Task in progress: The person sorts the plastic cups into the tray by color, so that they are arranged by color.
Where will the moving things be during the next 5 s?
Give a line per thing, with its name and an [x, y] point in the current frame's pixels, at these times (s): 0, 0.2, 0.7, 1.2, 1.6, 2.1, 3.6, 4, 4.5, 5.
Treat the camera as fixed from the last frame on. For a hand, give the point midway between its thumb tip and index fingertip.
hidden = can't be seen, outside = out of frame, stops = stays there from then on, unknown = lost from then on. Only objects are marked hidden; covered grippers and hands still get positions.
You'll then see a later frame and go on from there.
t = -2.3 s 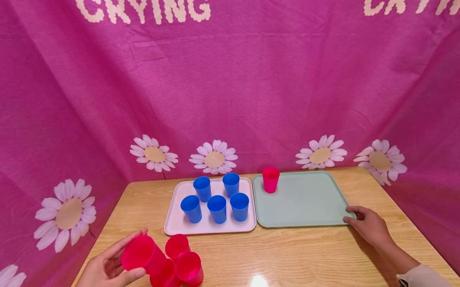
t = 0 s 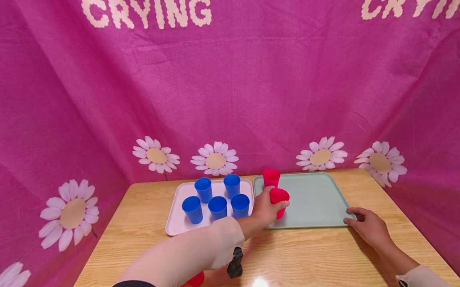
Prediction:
left hand: [281, 192] [280, 191] [279, 191] [280, 189] [279, 195] [269, 208] [181, 232] [181, 233] [185, 234] [188, 240]

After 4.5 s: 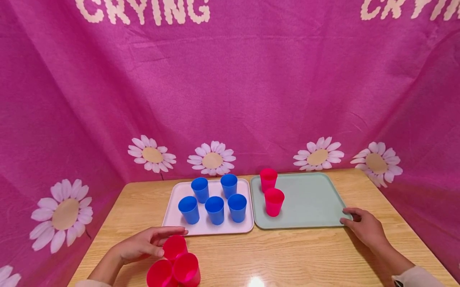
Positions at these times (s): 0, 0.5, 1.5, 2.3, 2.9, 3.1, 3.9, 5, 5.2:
red plastic cup: [175, 248] [175, 248] [173, 230] [231, 194] [281, 176] [296, 177] [303, 174] [300, 175] [298, 178]
left hand: [182, 235] [184, 241] [179, 220] [233, 183] [283, 168] [296, 167] [302, 169] [298, 170] [298, 167]

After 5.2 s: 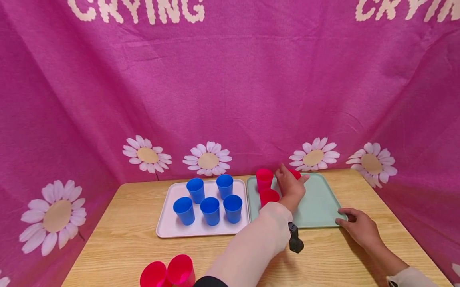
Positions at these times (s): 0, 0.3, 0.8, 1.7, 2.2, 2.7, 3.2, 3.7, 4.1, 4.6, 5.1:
red plastic cup: [155, 276] [155, 276] [155, 276] [155, 276] [155, 276] [155, 276] [155, 276] [153, 275] [152, 272] [149, 240] [184, 213]
left hand: [294, 167] [296, 164] [297, 159] [271, 184] [236, 211] [197, 236] [176, 252] [167, 264] [167, 260] [163, 231] [196, 205]

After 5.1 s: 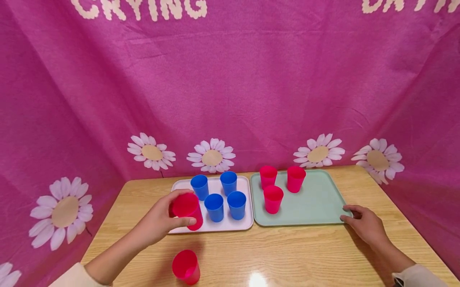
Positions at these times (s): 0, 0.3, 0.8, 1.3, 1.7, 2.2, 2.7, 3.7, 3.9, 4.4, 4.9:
red plastic cup: [188, 210] [223, 208] [269, 213] [299, 213] [308, 208] [309, 202] stops
left hand: [200, 202] [234, 200] [278, 205] [305, 206] [313, 201] [312, 195] [313, 194] [317, 189] [318, 193] [300, 212] [262, 219]

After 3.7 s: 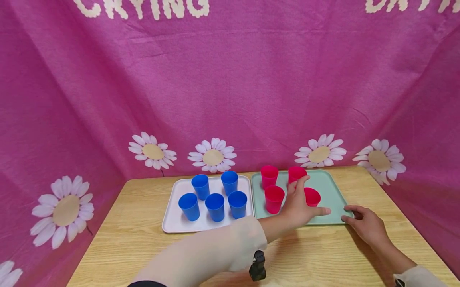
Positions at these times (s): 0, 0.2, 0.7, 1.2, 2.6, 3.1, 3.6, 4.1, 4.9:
red plastic cup: [187, 266] [187, 266] [187, 266] [187, 266] [187, 266] [190, 263] [196, 259] [222, 244] [300, 220]
left hand: [319, 189] [320, 193] [302, 212] [264, 219] [196, 249] [199, 252] [204, 248] [228, 235] [300, 211]

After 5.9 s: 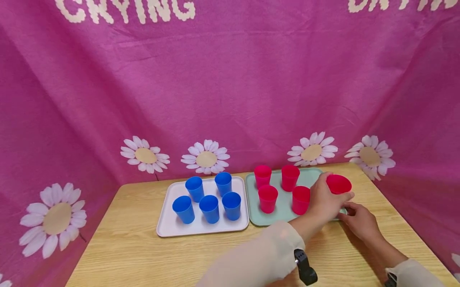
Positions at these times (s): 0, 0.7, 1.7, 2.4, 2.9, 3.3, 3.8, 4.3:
red plastic cup: [338, 188] [330, 186] [327, 187] [321, 190] stops
left hand: [340, 181] [333, 179] [330, 182] [332, 176] [339, 169] [337, 168] [317, 179] [285, 204]

